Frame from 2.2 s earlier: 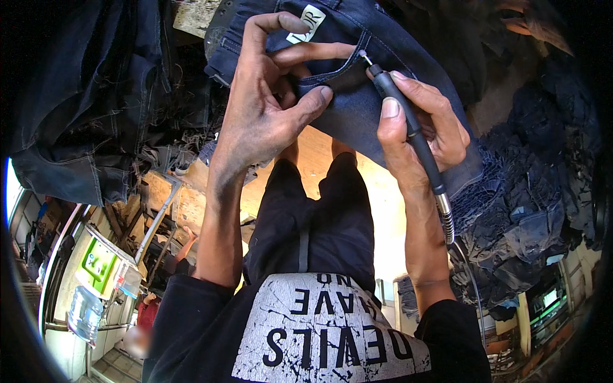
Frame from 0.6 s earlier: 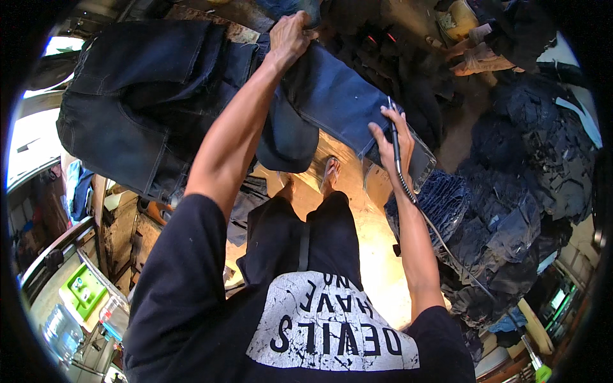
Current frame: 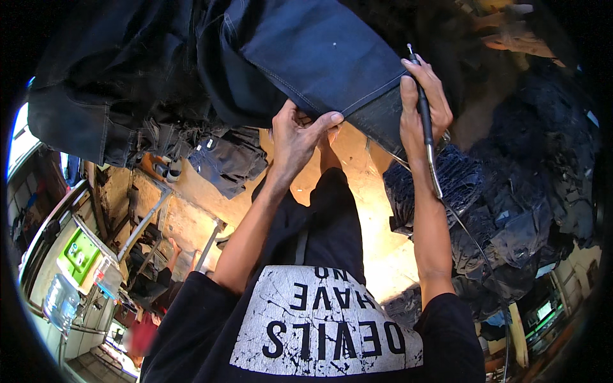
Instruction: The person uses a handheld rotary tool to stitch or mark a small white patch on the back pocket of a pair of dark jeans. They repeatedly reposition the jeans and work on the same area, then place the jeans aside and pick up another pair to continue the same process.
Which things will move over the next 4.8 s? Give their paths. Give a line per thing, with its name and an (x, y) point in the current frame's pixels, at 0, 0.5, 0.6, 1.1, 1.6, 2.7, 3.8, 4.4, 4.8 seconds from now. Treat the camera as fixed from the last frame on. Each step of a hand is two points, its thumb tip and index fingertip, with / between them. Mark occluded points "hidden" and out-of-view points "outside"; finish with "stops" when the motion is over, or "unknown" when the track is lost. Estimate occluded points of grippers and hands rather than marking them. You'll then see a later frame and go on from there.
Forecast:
black handheld rotary tool: (424, 115) (387, 159) (386, 160) (387, 157) (390, 155) (396, 152) (399, 150) (403, 148) (405, 146)
dark denim shorts with white label: (302, 57) (305, 75) (305, 76) (310, 79) stops
right hand: (395, 79)/(404, 65) (372, 140)/(368, 124) (370, 140)/(366, 124) (371, 139)/(369, 120) (378, 136)/(375, 118) (381, 135)/(382, 116) (385, 134)/(387, 113) (390, 131)/(393, 110) (394, 128)/(397, 109)

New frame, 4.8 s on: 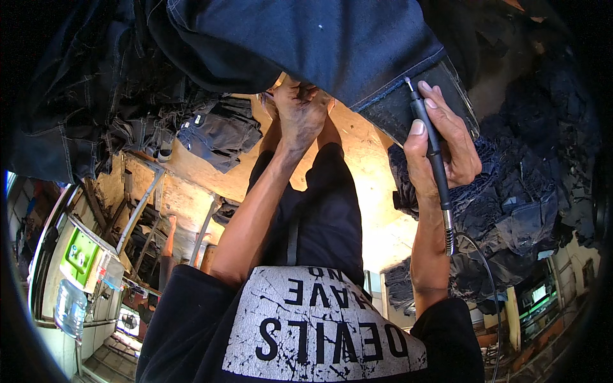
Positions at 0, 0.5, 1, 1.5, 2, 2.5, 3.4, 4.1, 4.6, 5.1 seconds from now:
black handheld rotary tool: (432, 148) (437, 147) (440, 145) (436, 79) (487, 154) (553, 155) (366, 34) (284, 55) (277, 63) (282, 51)
dark denim shorts with white label: (306, 43) (308, 44) (312, 43) outside (328, 20) (480, 118) (290, 3) outside outside outside
left hand: (330, 87)/(324, 73) (330, 82)/(325, 76) (331, 76)/(327, 79) (170, 87)/(150, 65) (237, 2)/outside (422, 67)/(431, 43) (271, 24)/outside (241, 39)/(182, 4) (227, 34)/(185, 3) (236, 36)/(179, 11)
right hand: (418, 121)/(426, 97) (426, 115)/(432, 94) (429, 114)/(439, 92) (389, 17)/(416, 2) (468, 94)/(484, 94) (565, 127)/(572, 130) (314, 4)/outside (248, 35)/(235, 13) (245, 47)/(236, 27) (255, 40)/(239, 17)

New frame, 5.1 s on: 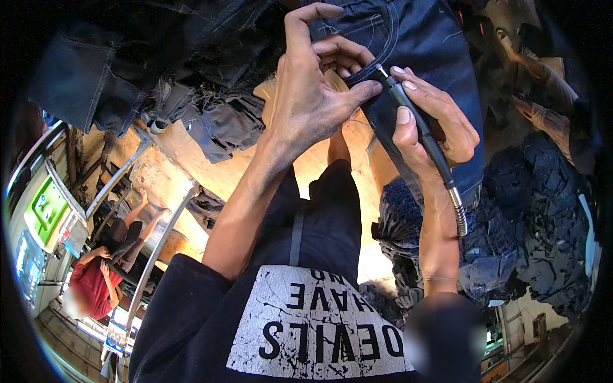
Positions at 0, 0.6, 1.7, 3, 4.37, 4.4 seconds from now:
black handheld rotary tool: (422, 132) (429, 129) (435, 120) (463, 115) (440, 218) (440, 218)
dark denim shorts with white label: (417, 72) (416, 76) (415, 73) (411, 68) (408, 119) (408, 119)
left hand: (379, 84)/(337, 19) (383, 86)/(336, 15) (377, 91)/(337, 15) (375, 80)/(356, 8) (411, 168)/(397, 145) (411, 168)/(398, 145)
right hand: (401, 105)/(405, 83) (410, 99)/(416, 79) (416, 96)/(424, 74) (452, 84)/(456, 62) (430, 197)/(436, 185) (430, 197)/(436, 184)

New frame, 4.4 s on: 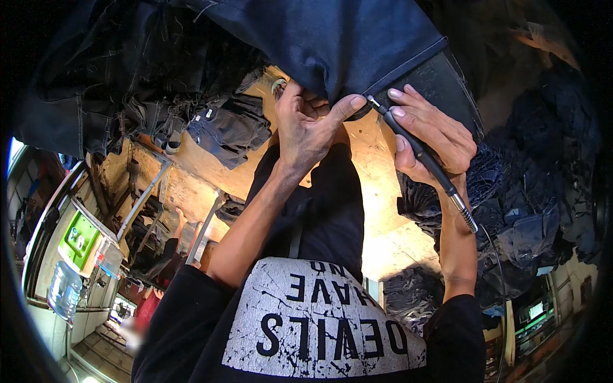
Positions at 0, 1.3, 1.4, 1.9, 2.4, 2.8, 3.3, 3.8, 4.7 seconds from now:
black handheld rotary tool: (420, 155) (431, 144) (431, 144) (435, 141) (433, 146) (435, 144) (439, 139) (443, 137) (449, 129)
left hand: (360, 101)/(335, 81) (355, 101)/(326, 73) (356, 102)/(325, 72) (356, 99)/(323, 70) (350, 94)/(319, 62) (350, 93)/(322, 65) (349, 89)/(323, 63) (345, 85)/(324, 61) (345, 84)/(332, 68)
right hand: (399, 131)/(394, 109) (417, 120)/(415, 97) (417, 119)/(414, 95) (424, 118)/(420, 94) (422, 123)/(418, 98) (422, 123)/(420, 98) (428, 118)/(426, 92) (432, 115)/(433, 91) (440, 110)/(444, 86)

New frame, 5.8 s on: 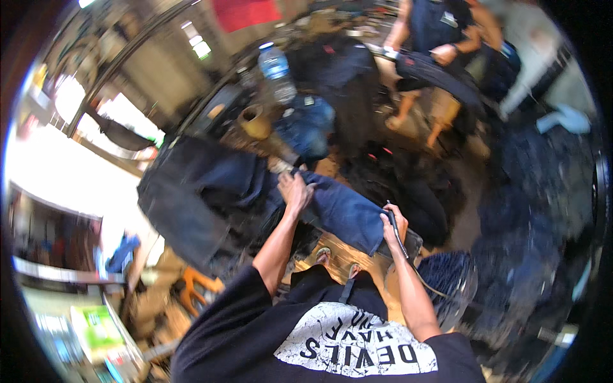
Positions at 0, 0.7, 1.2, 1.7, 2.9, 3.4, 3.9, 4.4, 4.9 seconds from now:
black handheld rotary tool: (393, 223) (452, 295) (397, 335) (365, 345) (467, 309) (428, 298) (361, 234) (393, 227) (371, 234)
dark denim shorts with white label: (340, 211) (413, 266) (352, 291) (266, 317) hidden hidden hidden (286, 266) (286, 266)
dark denim shorts with white label: hidden (476, 291) hidden hidden (465, 292) (457, 272) (367, 226) (362, 214) (360, 214)
left hand: (314, 184)/(297, 175) (392, 230)/(383, 221) (351, 298)/(347, 295) (260, 328)/(260, 325) (444, 285)/(450, 274) (422, 234)/(431, 239) (319, 201)/(337, 189) (352, 225)/(345, 204) (349, 224)/(341, 200)
right hand: (382, 214)/(386, 207) (457, 278)/(459, 275) (385, 324)/(388, 320) (351, 334)/(354, 331) (459, 296)/(471, 297) (430, 284)/(438, 280) (349, 224)/(358, 218) (383, 215)/(381, 212) (361, 229)/(359, 219)

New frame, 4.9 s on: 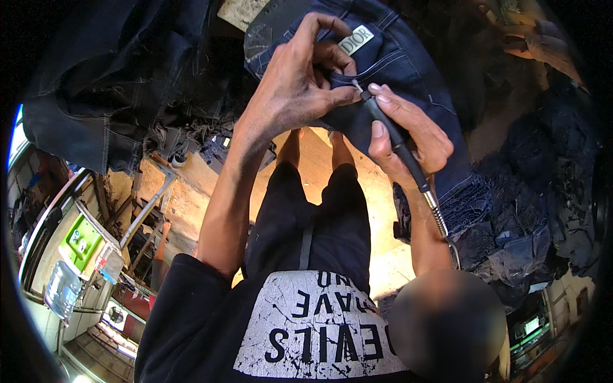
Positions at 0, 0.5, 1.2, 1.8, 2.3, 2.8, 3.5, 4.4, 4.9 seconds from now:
black handheld rotary tool: (398, 146) (399, 144) (404, 141) (408, 141) (413, 137) (417, 136) (423, 131) (447, 133) (438, 115)
dark denim shorts with white label: (388, 86) (383, 90) (387, 97) (383, 104) (383, 104) (382, 102) (383, 99) (378, 95) (330, 52)
left hand: (352, 94)/(345, 35) (365, 93)/(346, 35) (362, 88)/(338, 31) (359, 91)/(334, 33) (363, 87)/(341, 34) (354, 93)/(342, 30) (357, 98)/(356, 30) (369, 94)/(361, 39) outside
right hand: (378, 120)/(382, 98) (378, 120)/(382, 96) (389, 123)/(393, 96) (391, 122)/(398, 96) (394, 118)/(403, 95) (398, 115)/(408, 94) (405, 110)/(417, 90) (448, 122)/(444, 92) (399, 85)/(425, 68)

